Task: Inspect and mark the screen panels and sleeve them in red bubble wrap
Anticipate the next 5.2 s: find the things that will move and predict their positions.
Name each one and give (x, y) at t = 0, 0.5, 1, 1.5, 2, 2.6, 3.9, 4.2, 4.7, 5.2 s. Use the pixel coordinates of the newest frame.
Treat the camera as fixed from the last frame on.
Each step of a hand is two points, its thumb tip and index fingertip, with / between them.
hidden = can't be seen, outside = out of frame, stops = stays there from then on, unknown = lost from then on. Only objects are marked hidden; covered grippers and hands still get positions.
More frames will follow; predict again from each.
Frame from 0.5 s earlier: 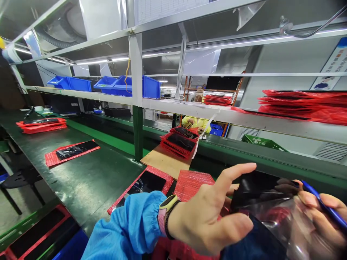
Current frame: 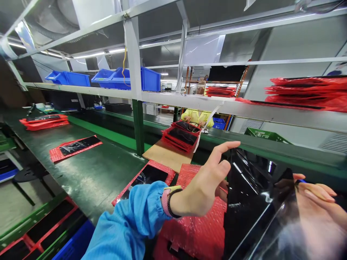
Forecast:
blue pen: (301, 183) (268, 180) (246, 178) (229, 180) (250, 223) (263, 230) outside (246, 256) (273, 248) outside
black screen panel with silver back: (260, 213) (253, 209) (214, 209) (199, 210) (201, 203) (158, 181) (148, 185) stops
black screen panel with silver back: hidden hidden hidden hidden (204, 221) (204, 221) (204, 221) (204, 221) (206, 220) (221, 211)
red bubble wrap sleeve: (195, 217) (195, 217) (195, 217) (195, 217) (210, 206) (160, 187) (149, 189) stops
left hand: (230, 159)/(238, 144) (223, 154)/(227, 142) (188, 157)/(184, 149) (185, 180)/(177, 181) (187, 178)/(182, 177) (155, 167)/(158, 161) (190, 192)/(185, 190) (187, 191)/(186, 189) (202, 196)/(203, 186) (208, 190)/(207, 175)

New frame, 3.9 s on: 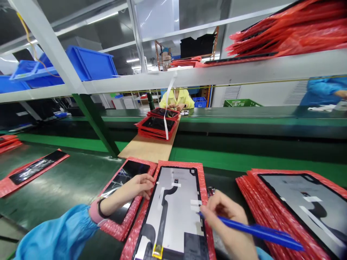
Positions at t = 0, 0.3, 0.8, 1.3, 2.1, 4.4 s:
blue pen: (252, 230) (215, 233) (235, 221) (246, 236) (259, 211) (254, 218)
black screen panel with silver back: (173, 213) (173, 213) (175, 210) (183, 199) (179, 198) (204, 174)
left hand: (157, 185)/(155, 183) (154, 186)/(155, 182) (168, 187)/(171, 175) (168, 181)/(169, 163) (163, 180)/(161, 165) (150, 151)/(151, 153)
right hand: (200, 206)/(212, 223) (180, 223)/(193, 237) (194, 204)/(205, 221) (211, 207)/(233, 233) (230, 189)/(226, 188) (228, 192)/(212, 171)

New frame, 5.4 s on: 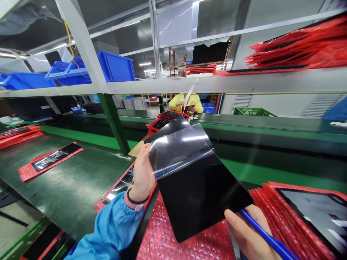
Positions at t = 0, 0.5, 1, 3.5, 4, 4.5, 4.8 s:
blue pen: (267, 237) (267, 237) (268, 238) hidden hidden hidden (267, 196)
black screen panel with silver back: (195, 181) (191, 196) hidden hidden hidden hidden (208, 244)
left hand: (150, 147)/(153, 145) (150, 146)/(151, 149) (153, 160)/(160, 165) (210, 259)/(211, 180) (193, 179)/(196, 162) (184, 177)/(188, 163) (163, 175)/(166, 163)

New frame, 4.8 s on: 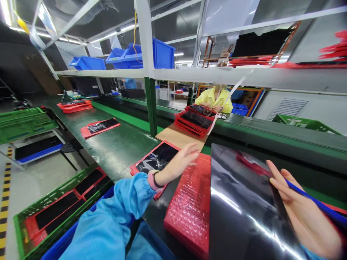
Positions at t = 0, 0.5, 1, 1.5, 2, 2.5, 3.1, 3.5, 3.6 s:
blue pen: (314, 202) (238, 181) (263, 203) (275, 210) (293, 225) (266, 221) (270, 216) (314, 219) (330, 220)
black screen panel with silver back: (249, 209) (205, 198) (208, 189) (172, 161) (161, 164) (165, 158) stops
black screen panel with silver back: hidden hidden hidden (214, 198) (214, 198) (214, 198) (214, 197) (221, 183) (221, 178)
red bubble wrap sleeve: (194, 202) (194, 202) (209, 193) (172, 166) (160, 168) (162, 159) stops
left hand: (200, 154)/(201, 147) (192, 170)/(184, 169) (196, 162)/(191, 161) (167, 149)/(172, 143) (160, 146)/(161, 146) (193, 169)/(194, 166) (202, 170)/(199, 168) (211, 173)/(213, 159) (211, 168)/(212, 154)
right hand: (270, 173)/(275, 167) (229, 171)/(235, 161) (250, 193)/(248, 190) (261, 194)/(257, 190) (280, 202)/(257, 189) (226, 199)/(243, 218) (230, 194)/(242, 214) (285, 190)/(274, 183) (304, 187)/(288, 178)

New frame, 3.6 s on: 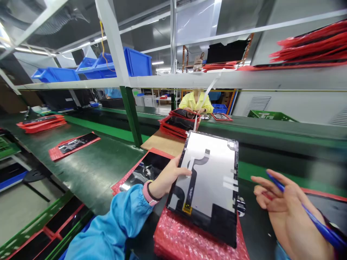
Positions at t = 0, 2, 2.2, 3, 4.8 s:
blue pen: (306, 212) hidden (253, 209) hidden hidden
black screen panel with silver back: (207, 184) (211, 155) (211, 155) (196, 173) (212, 195)
left hand: (195, 175)/(195, 159) (169, 143)/(168, 142) (167, 141)/(168, 140) (165, 143)/(165, 145) (178, 208)/(175, 206)

